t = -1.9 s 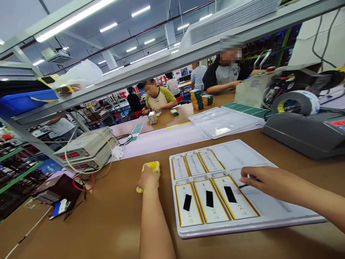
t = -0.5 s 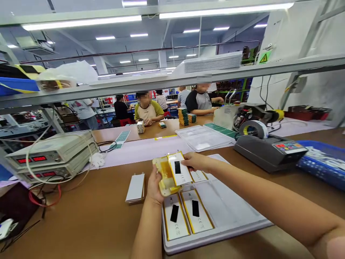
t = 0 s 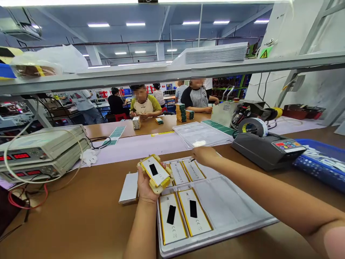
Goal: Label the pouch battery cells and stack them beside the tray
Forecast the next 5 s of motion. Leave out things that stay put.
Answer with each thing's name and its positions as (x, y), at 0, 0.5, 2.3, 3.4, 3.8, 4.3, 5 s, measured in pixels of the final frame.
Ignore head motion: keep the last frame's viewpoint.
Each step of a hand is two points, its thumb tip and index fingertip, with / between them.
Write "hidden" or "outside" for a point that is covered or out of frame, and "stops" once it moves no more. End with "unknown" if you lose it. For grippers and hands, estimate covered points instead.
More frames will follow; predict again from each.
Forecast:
yellow plastic jig: (156, 177) (155, 177) (134, 176) (135, 168) (136, 174) (136, 174) (159, 168)
pouch cell with black pad: (155, 170) (154, 171) hidden hidden hidden hidden (130, 182)
thin black pick tool: (192, 160) hidden (199, 169) (198, 165) (199, 163) (203, 165) (202, 164)
left hand: (141, 166)/(156, 159) (141, 167)/(153, 162) (138, 176)/(129, 166) (144, 163)/(121, 154) (165, 178)/(156, 173) (167, 170)/(161, 169) (156, 161)/(161, 161)
right hand: (192, 155)/(194, 156) (200, 161)/(199, 162) (200, 164)/(200, 166) (200, 161)/(200, 162) (200, 161)/(200, 160) (203, 160)/(203, 161) (204, 162)/(204, 162)

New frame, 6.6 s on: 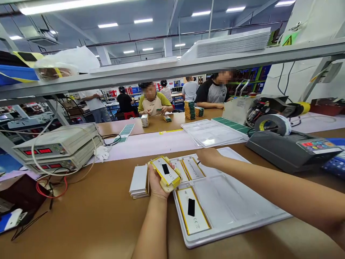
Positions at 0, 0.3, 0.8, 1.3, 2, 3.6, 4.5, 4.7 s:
yellow plastic jig: (167, 176) (166, 176) (168, 178) (168, 181) (141, 161) (166, 173) (163, 173) (163, 171)
pouch cell with black pad: (165, 170) (165, 170) (166, 172) hidden hidden (137, 177) stops
pouch cell with black pad: (192, 209) (192, 209) (192, 209) (192, 209) (192, 209) (192, 209) (191, 207) (185, 199)
white gold-edged pouch cell: (193, 168) (192, 167) (184, 153) (166, 170) hidden hidden hidden hidden
thin black pick tool: hidden hidden hidden (192, 166) (198, 170) (199, 172) hidden hidden
left hand: (151, 164)/(166, 160) (152, 164)/(165, 161) (152, 165)/(167, 162) (150, 167)/(167, 159) (149, 157)/(144, 151) (163, 165)/(167, 166) (161, 166)/(164, 164) (162, 166)/(163, 162)
right hand: (201, 158)/(200, 157) (199, 159)/(198, 160) (183, 155)/(186, 158) (189, 159)/(194, 164) (199, 164)/(200, 169) (200, 168)/(200, 169) (191, 192)/(192, 191) unknown

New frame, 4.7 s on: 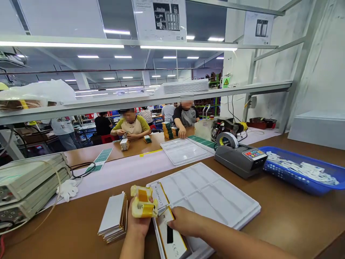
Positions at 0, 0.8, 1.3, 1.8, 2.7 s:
yellow plastic jig: (143, 201) (149, 210) (141, 212) (141, 211) (147, 213)
pouch cell with black pad: (166, 231) (147, 203) (140, 206) (141, 205) hidden
white gold-edged pouch cell: (159, 194) (160, 197) (160, 199) (160, 181) (148, 206)
left hand: (141, 196)/(143, 192) (131, 198)/(146, 188) (129, 197)/(139, 198) (128, 197)/(140, 193) (148, 204)/(150, 191)

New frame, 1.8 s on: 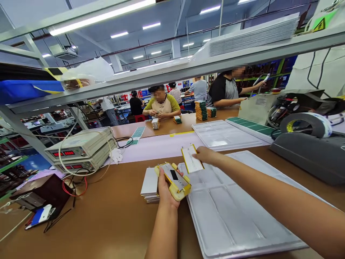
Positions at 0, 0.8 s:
yellow plastic jig: (175, 182) (182, 185)
white gold-edged pouch cell: (192, 158) (182, 179)
left hand: (162, 167)/(173, 166) (183, 178)/(184, 166)
right hand: (190, 157)/(192, 160) (226, 165)/(229, 171)

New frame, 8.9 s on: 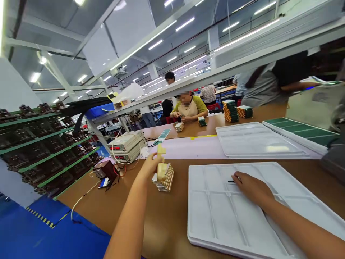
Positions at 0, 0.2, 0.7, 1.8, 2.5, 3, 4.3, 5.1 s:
yellow plastic jig: (172, 172) (178, 176) (187, 175) (165, 172) hidden hidden (206, 184) (207, 183)
white plastic compartment tray: (253, 205) (253, 205) (253, 205) (247, 155) (246, 136) (245, 130) stops
thin black pick tool: (232, 181) (230, 179) (249, 166) (266, 151) (248, 135) hidden outside outside
right hand: (233, 176)/(237, 184) (232, 172)/(235, 179) (243, 171)/(245, 169) (268, 151)/(271, 153) (251, 138)/(254, 136) (243, 146)/(253, 154) outside outside

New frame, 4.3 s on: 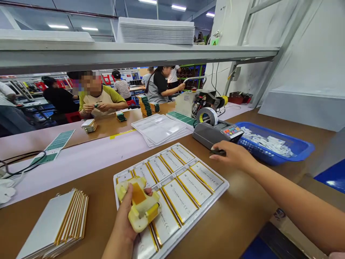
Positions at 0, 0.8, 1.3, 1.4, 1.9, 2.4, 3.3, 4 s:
thin black pick tool: (217, 151) (215, 158) (214, 162) (213, 163) (200, 160) hidden hidden hidden
white-backed tape strip: hidden (239, 141) (227, 147) (215, 166) (210, 174) stops
white-backed tape strip: hidden hidden hidden hidden hidden hidden (227, 138) (194, 186)
right hand: (215, 153)/(215, 150) (243, 139)/(240, 146) (227, 148)/(229, 151) (216, 168)/(215, 164) (197, 167)/(193, 160) (240, 131)/(237, 127) (227, 139)/(229, 144) (211, 146)/(205, 144)

